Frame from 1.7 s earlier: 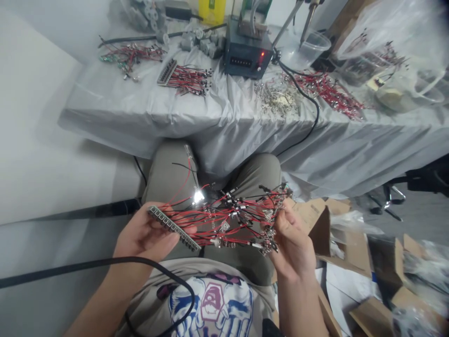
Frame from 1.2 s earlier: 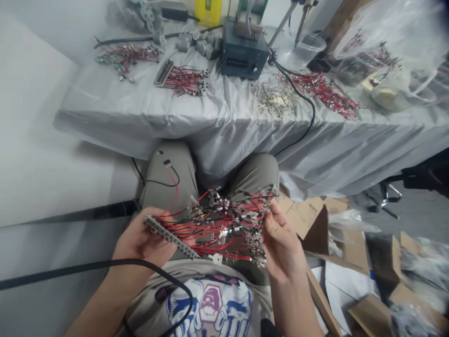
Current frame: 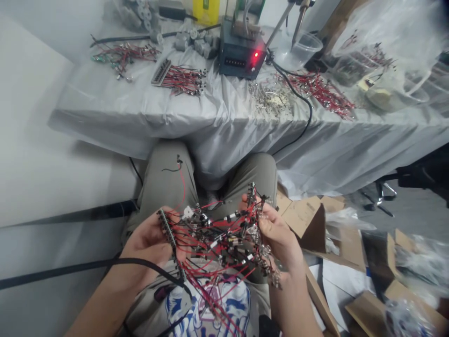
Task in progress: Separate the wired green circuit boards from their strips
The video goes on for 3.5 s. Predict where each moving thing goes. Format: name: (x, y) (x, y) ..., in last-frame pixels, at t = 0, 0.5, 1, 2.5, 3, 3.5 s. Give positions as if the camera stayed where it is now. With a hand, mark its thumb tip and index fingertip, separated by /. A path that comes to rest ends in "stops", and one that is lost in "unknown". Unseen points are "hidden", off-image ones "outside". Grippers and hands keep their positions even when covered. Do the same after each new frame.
green circuit board strip with red and black wires: (182, 245) (176, 243) (167, 240) (180, 231) (184, 233) (175, 234)
green circuit board strip with red and black wires: (255, 234) (255, 230) (262, 219) (264, 220) (246, 219) (260, 224)
left hand: (174, 248)/(178, 221) (167, 246)/(172, 214) (159, 245)/(160, 214) (172, 237)/(170, 217) (177, 241)/(180, 218) (167, 238)/(170, 214)
right hand: (258, 215)/(245, 197) (259, 215)/(249, 196) (269, 210)/(262, 191) (272, 212)/(267, 195) (253, 212)/(246, 197) (261, 213)/(253, 197)

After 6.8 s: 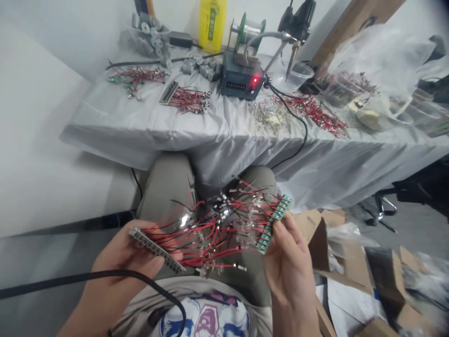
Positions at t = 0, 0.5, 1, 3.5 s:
green circuit board strip with red and black wires: (265, 219) (253, 219) (273, 214) (264, 225)
right hand: (270, 221)/(270, 206) (267, 217)/(265, 205) (279, 215)/(279, 202) (275, 224)/(271, 206)

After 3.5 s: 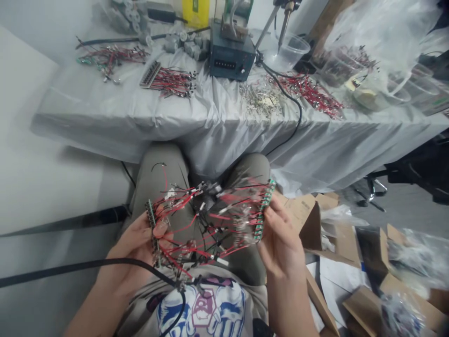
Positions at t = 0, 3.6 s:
green circuit board strip with red and black wires: (163, 234) (159, 221)
green circuit board strip with red and black wires: (255, 210) (278, 216)
left hand: (159, 234)/(159, 218) (157, 227)/(153, 206)
right hand: (266, 208)/(263, 191) (290, 214)/(288, 196)

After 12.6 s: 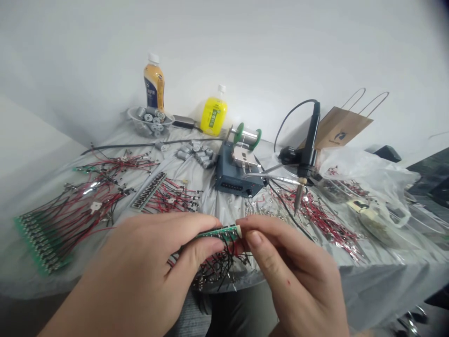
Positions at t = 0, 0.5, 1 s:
left hand: (213, 232)/(222, 238) (213, 235)/(223, 228) (226, 234)/(234, 221)
right hand: (242, 234)/(234, 228) (247, 236)/(241, 239) (246, 247)/(242, 250)

